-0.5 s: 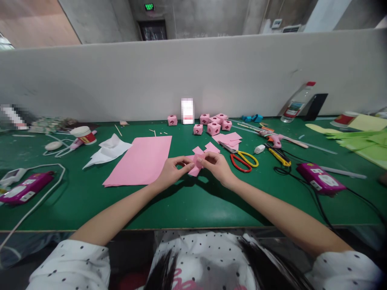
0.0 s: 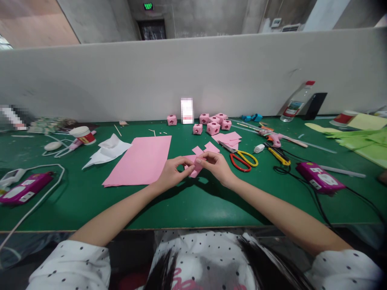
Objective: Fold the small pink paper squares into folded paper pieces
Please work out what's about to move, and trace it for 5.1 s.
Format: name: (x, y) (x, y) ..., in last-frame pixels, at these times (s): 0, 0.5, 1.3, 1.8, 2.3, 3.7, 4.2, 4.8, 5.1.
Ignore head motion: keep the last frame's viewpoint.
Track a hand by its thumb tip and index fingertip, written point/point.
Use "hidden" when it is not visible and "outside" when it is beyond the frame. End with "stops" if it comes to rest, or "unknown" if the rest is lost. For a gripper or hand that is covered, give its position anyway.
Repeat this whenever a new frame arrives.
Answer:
right hand: (196, 161)/(197, 161) (194, 162)/(195, 163) (196, 160)/(197, 163) (195, 162)/(198, 166) (192, 167)/(196, 170) (195, 162)/(198, 167) (197, 160)/(200, 167) (197, 165)/(197, 169) (196, 166)/(196, 170)

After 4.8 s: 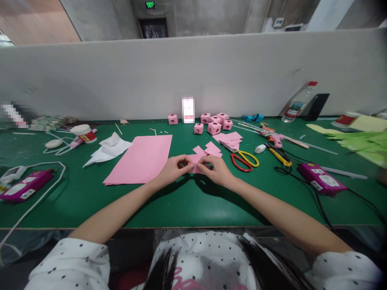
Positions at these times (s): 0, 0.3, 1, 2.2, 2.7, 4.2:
right hand: (198, 165)/(197, 169) (197, 166)/(196, 169) (197, 166)/(198, 169) (199, 166)/(197, 167) (199, 165)/(198, 163) (205, 156)/(203, 158)

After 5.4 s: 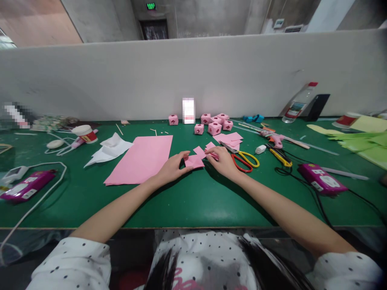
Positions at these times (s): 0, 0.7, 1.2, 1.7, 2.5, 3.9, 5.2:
left hand: (193, 168)/(191, 153) (194, 172)/(192, 153) (196, 176)/(195, 155) (195, 175)/(195, 154) (194, 168)/(193, 150) (195, 166)/(194, 154) (197, 169)/(195, 156)
right hand: (207, 155)/(205, 155) (202, 161)/(202, 158) (204, 163)/(202, 156) (207, 160)/(204, 154) (203, 156)/(201, 150) (197, 162)/(200, 162) (196, 164)/(198, 165)

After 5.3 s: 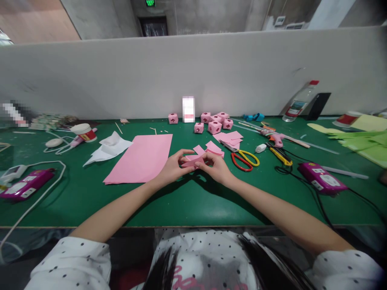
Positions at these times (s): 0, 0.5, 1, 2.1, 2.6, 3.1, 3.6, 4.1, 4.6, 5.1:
left hand: (197, 168)/(194, 155) (198, 168)/(195, 158) (197, 167)/(192, 156) (196, 163)/(188, 148) (194, 161)/(190, 150) (195, 163)/(191, 151) (193, 166)/(192, 153) (195, 167)/(193, 153) (193, 167)/(193, 155) (186, 155)/(189, 150)
right hand: (195, 163)/(198, 164) (196, 162)/(200, 165) (193, 165)/(197, 167) (194, 163)/(199, 167) (194, 165)/(200, 169) (194, 167)/(195, 168) (203, 161)/(204, 162) (196, 164)/(199, 168) (196, 164)/(201, 169) (200, 158)/(205, 163)

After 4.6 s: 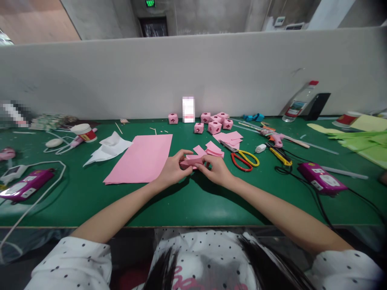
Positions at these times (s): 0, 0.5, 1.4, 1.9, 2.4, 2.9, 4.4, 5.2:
small folded pink paper: (192, 160) (196, 157) (190, 159) (192, 159) (201, 149) (213, 149) stops
small folded pink paper: (192, 168) (192, 168) (192, 168) (192, 168) (192, 168) (197, 164) stops
left hand: (193, 167)/(193, 155) (186, 155)/(189, 150) (192, 163)/(190, 152) (192, 164)/(191, 153) (191, 160)/(189, 150) (196, 173)/(199, 158) (195, 163)/(192, 150) (192, 156)/(193, 158)
right hand: (196, 164)/(201, 169) (200, 158)/(205, 163) (208, 156)/(208, 158) (205, 159)/(204, 161) (209, 151)/(209, 154) (226, 152)/(217, 148) (196, 160)/(197, 160) (198, 160)/(198, 161)

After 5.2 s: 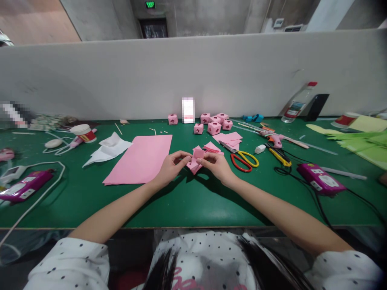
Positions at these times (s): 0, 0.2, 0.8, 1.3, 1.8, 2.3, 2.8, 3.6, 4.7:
left hand: (191, 157)/(192, 158) (192, 158)/(192, 159) (194, 162)/(194, 163) (195, 163)/(194, 163) (195, 165)/(194, 164) (193, 160)/(192, 164) (191, 159)/(189, 163) (190, 157)/(189, 161) (194, 166)/(193, 170)
right hand: (197, 160)/(198, 161) (196, 162)/(198, 163) (197, 159)/(198, 161) (197, 159)/(199, 162) (197, 159)/(198, 162) (193, 166)/(196, 168) (193, 167)/(194, 170) (192, 171)/(197, 171) (196, 166)/(196, 168)

